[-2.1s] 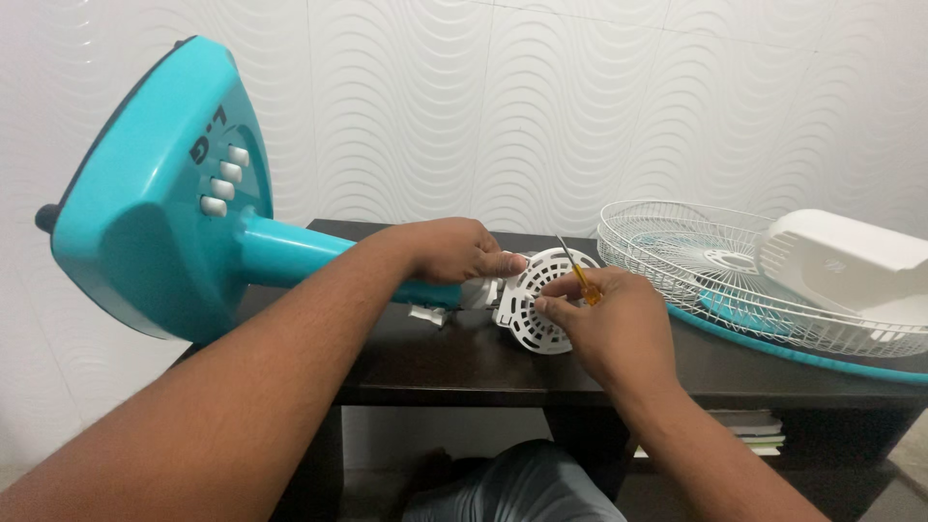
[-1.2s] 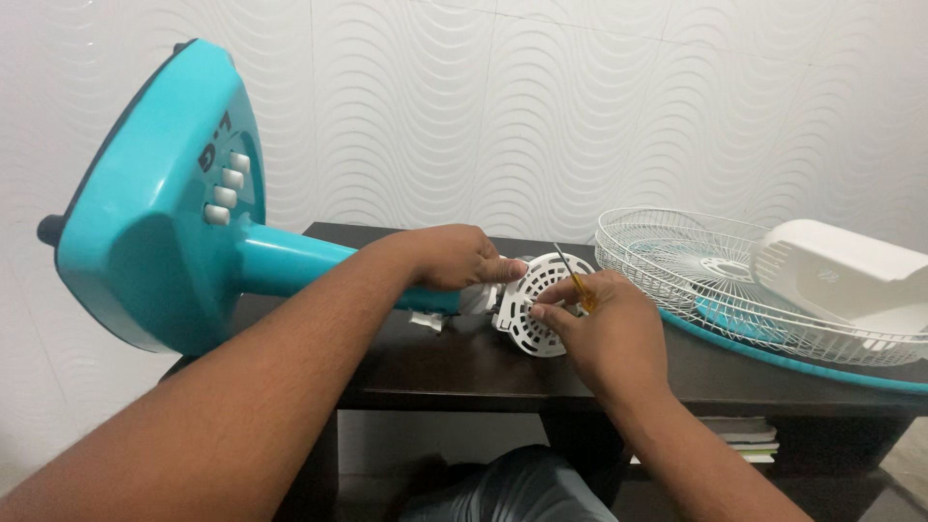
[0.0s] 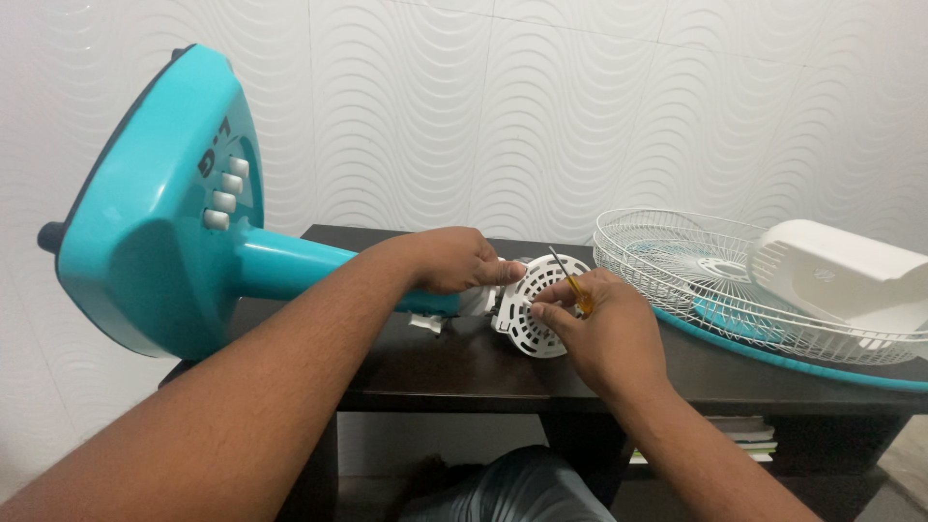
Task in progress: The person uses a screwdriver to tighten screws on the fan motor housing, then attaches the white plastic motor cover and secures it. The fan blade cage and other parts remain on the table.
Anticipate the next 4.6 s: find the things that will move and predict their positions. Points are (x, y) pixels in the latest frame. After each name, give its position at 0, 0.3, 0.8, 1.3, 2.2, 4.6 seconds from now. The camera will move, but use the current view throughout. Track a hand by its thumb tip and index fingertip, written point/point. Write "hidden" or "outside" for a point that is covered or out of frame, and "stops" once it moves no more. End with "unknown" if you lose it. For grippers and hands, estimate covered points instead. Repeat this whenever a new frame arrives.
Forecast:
yellow screwdriver: (579, 294) (578, 291) (565, 293) (570, 275) (581, 261) (616, 332)
left hand: (525, 276)/(490, 280) (525, 276)/(489, 281) (527, 275)/(492, 284) (527, 277)/(492, 288) (527, 274)/(490, 280) outside/(385, 74)
right hand: (532, 312)/(544, 312) (531, 312)/(545, 315) (528, 313)/(547, 307) (529, 319)/(568, 288) (539, 305)/(568, 252) (577, 309)/(571, 292)

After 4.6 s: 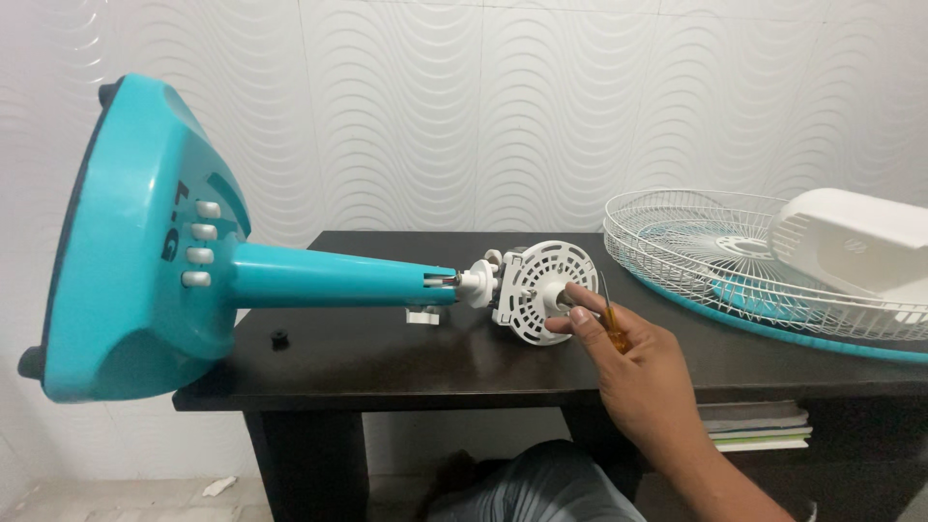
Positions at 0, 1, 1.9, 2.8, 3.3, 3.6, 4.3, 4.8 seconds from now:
teal table fan body with motor: (254, 276) (246, 283) (244, 283) (221, 297) (229, 316) (226, 316) (228, 312) (236, 315)
yellow screwdriver: (613, 328) (600, 318) (594, 315) (581, 306) (602, 326) (599, 328) (598, 323) (575, 317)
left hand: outside/(317, 92) (537, 259)/(470, 256) (526, 258)/(501, 267) (522, 262)/(503, 274) (536, 275)/(498, 283) (536, 274)/(496, 284) stops
right hand: (570, 306)/(565, 289) (593, 332)/(585, 297) (569, 316)/(583, 299) (558, 305)/(574, 292) (577, 321)/(596, 320) (574, 321)/(594, 315) (577, 322)/(596, 314) (586, 313)/(602, 324)

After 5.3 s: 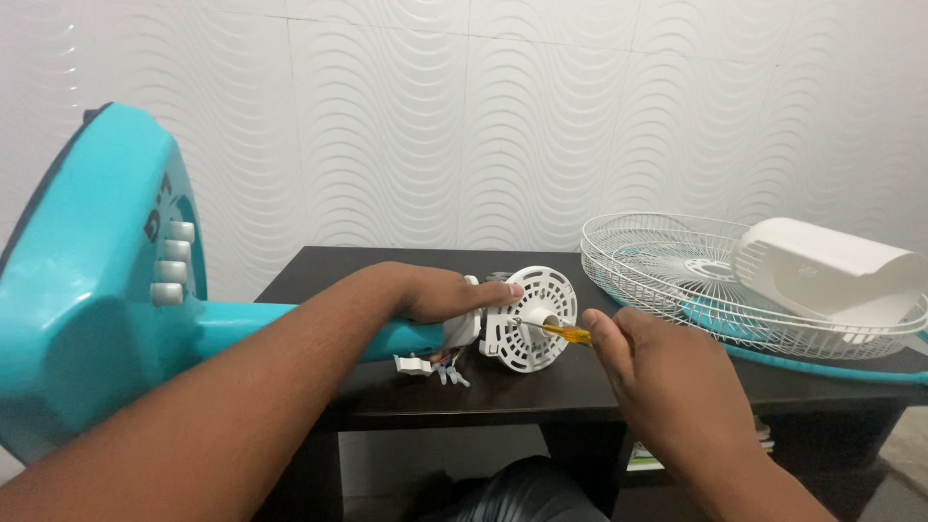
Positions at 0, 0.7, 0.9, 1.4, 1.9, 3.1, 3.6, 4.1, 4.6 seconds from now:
left hand: (522, 295)/(481, 301) (522, 292)/(481, 300) (522, 291)/(482, 298) (522, 293)/(478, 301) (521, 294)/(479, 300) (518, 299)/(476, 306) (517, 297)/(478, 306) (517, 300)/(475, 306) (518, 297)/(472, 341)
right hand: (586, 325)/(611, 356) (582, 351)/(610, 343) (583, 341)/(608, 339) (578, 334)/(604, 322) (579, 336)/(602, 329) (586, 355)/(607, 331) (577, 343)/(598, 333) (587, 334)/(604, 340) (574, 320)/(589, 350)

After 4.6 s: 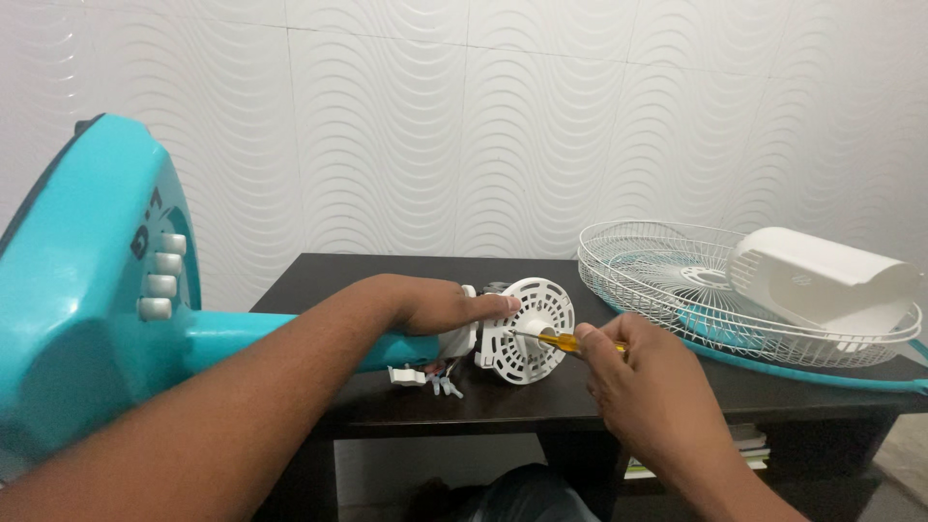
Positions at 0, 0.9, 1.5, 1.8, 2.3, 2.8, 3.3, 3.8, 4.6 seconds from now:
yellow screwdriver: (567, 342) (555, 345) (555, 344) (558, 342) (585, 359) (565, 338) (566, 338) (564, 337) (554, 340)
left hand: (518, 306)/(472, 350) (515, 306)/(472, 319) (515, 304)/(469, 330) (518, 306)/(472, 331) (517, 305)/(474, 320) (518, 304)/(472, 321) (517, 304)/(470, 310) (516, 302)/(474, 320) (517, 306)/(470, 320)
right hand: (574, 330)/(589, 360) (571, 350)/(583, 390) (570, 343)/(584, 378) (566, 337)/(583, 383) (589, 362)/(586, 356) (564, 332)/(577, 328) (571, 332)/(581, 330) (567, 331)/(581, 329) (560, 359)/(583, 349)

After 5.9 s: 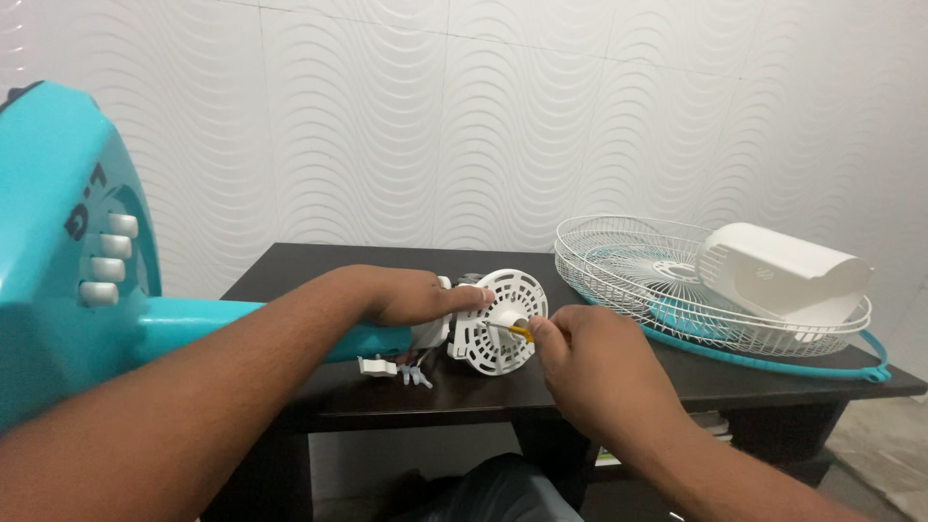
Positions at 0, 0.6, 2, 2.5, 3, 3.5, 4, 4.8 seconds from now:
teal table fan body with motor: (162, 328) (153, 322) (239, 253) (259, 215) (269, 214) (267, 212) (271, 212) (276, 210)
yellow screwdriver: (523, 332) (570, 332) (599, 331) (581, 324) (569, 335) (578, 322) (582, 357) hidden
left hand: (490, 298)/(447, 315) (488, 309)/(441, 313) (469, 369)/(467, 280) (460, 322)/(487, 220) (460, 293)/(483, 241) (443, 294)/(458, 259) (455, 352)/(481, 236) (523, 313)/(485, 224)
right hand: (527, 319)/(549, 363) (594, 347)/(600, 375) (572, 311)/(563, 361) (528, 328)/(538, 313) (512, 367)/(548, 307) (540, 364)/(577, 312) (563, 362)/(598, 323) (508, 347)/(556, 315)

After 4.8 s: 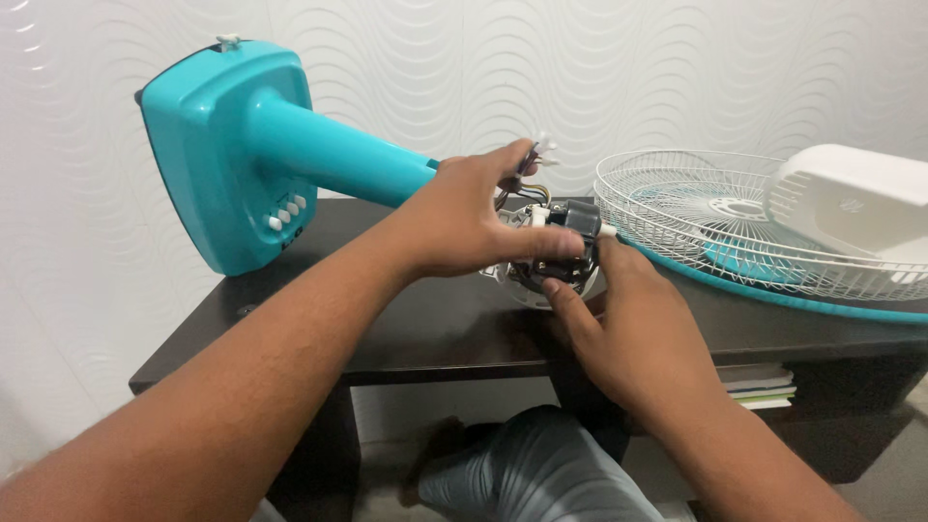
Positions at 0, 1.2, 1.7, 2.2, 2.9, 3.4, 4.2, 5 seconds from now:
white plastic motor cover: (856, 202) (856, 202) (856, 202) (856, 202) (856, 202) (856, 202) (847, 180) (635, 253)
left hand: (562, 246)/(520, 152) (530, 184)/(532, 178) (531, 191)/(529, 191) (525, 202)/(530, 193) (530, 299)/(533, 195) (529, 304)/(532, 196) (529, 301)/(531, 194) (506, 267)/(517, 216)
right hand: (546, 284)/(600, 250) (487, 279)/(547, 178) (531, 212)/(550, 164) (520, 292)/(543, 181) (546, 274)/(583, 164) outside (845, 177)/(879, 188) (622, 359)/(755, 221)

